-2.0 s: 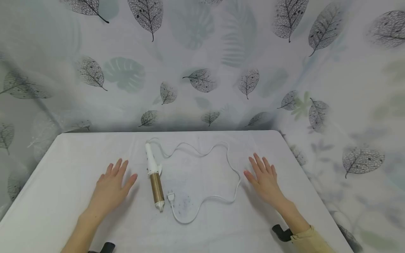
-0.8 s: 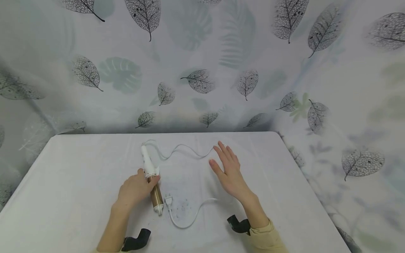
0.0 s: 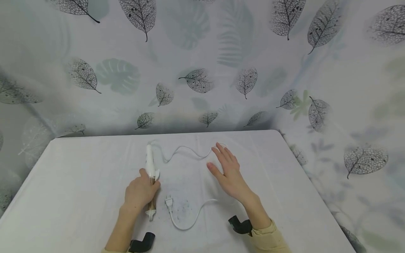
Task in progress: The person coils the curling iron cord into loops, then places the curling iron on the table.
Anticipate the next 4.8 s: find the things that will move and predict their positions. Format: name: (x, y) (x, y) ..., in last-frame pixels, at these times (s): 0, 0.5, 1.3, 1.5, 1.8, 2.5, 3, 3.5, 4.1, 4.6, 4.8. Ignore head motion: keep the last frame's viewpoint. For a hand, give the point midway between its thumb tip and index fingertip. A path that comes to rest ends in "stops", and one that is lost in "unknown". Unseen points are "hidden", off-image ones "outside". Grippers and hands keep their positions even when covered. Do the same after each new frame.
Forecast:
white and gold curling iron with cord: (151, 179) (151, 167) (164, 165) (166, 168) (165, 168) (160, 165) (167, 178) (170, 181) (170, 183) (169, 178) (168, 177)
left hand: (152, 181) (151, 166) (163, 167) (163, 170) (163, 173) (156, 168) (162, 179) (164, 182) (165, 186) (166, 191) (166, 188)
right hand: (212, 156) (209, 160) (206, 162) (204, 164) (205, 168) (200, 177) (196, 187) (201, 178) (209, 168) (211, 162) (211, 162)

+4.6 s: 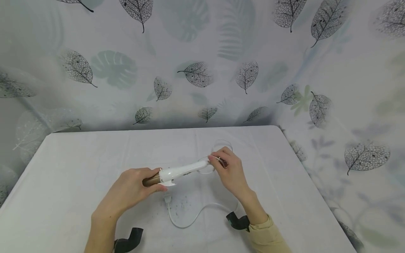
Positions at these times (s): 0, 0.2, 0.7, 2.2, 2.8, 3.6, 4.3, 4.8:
white and gold curling iron with cord: (168, 175) (166, 174) (163, 171) (159, 166) (164, 181) (172, 186) (170, 179) (163, 170)
left hand: (164, 188) (164, 185) (161, 183) (157, 178) (161, 193) (166, 198) (168, 190) (162, 181)
right hand: (210, 159) (210, 159) (210, 160) (202, 176) (210, 168) (211, 165) (205, 169) (204, 165)

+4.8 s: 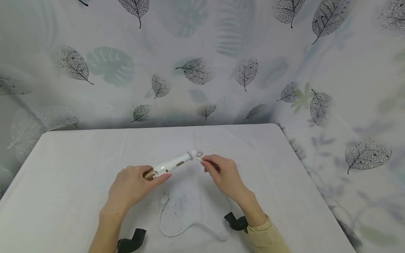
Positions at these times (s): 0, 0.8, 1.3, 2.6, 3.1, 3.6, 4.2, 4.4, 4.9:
white and gold curling iron with cord: (161, 169) (157, 164) (153, 160) (164, 176) (168, 182) (173, 191) (172, 189) (169, 186) (165, 178)
left hand: (160, 181) (154, 176) (150, 172) (163, 187) (170, 193) (168, 205) (166, 198) (167, 197) (166, 189)

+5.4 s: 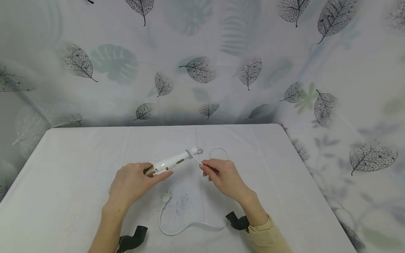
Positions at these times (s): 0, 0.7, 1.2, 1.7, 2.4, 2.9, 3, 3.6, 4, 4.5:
white and gold curling iron with cord: (161, 167) (159, 164) (162, 167) (168, 176) (170, 186) (173, 189) (173, 189) (176, 191) (171, 182) (160, 173)
left hand: (160, 179) (156, 176) (160, 180) (164, 188) (162, 196) (164, 199) (165, 199) (170, 199) (168, 194) (161, 184)

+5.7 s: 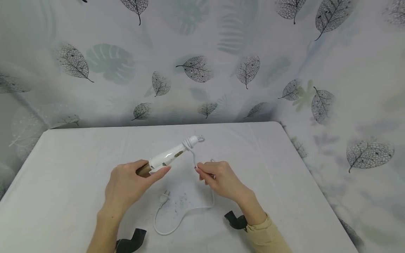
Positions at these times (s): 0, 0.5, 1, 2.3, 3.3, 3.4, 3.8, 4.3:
white and gold curling iron with cord: (158, 162) (165, 167) (171, 174) (174, 192) (176, 193) (175, 191) (169, 184) (164, 174)
left hand: (156, 176) (165, 178) (171, 183) (172, 204) (171, 202) (170, 201) (167, 195) (164, 185)
right hand: (199, 175) (197, 177) (199, 173) (205, 169) (209, 162) (210, 162) (206, 167) (198, 179)

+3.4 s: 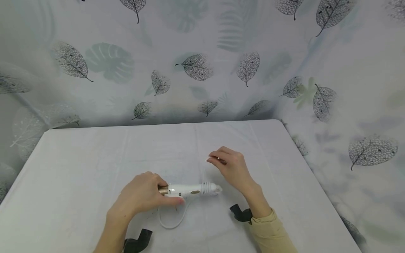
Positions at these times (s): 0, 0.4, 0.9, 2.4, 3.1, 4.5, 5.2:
white and gold curling iron with cord: (175, 190) (169, 183) (164, 173) (160, 165) (164, 167) (166, 170) (165, 176)
left hand: (170, 200) (167, 194) (164, 184) (163, 176) (167, 177) (165, 183) (162, 187)
right hand: (210, 161) (206, 166) (198, 178) (198, 170) stops

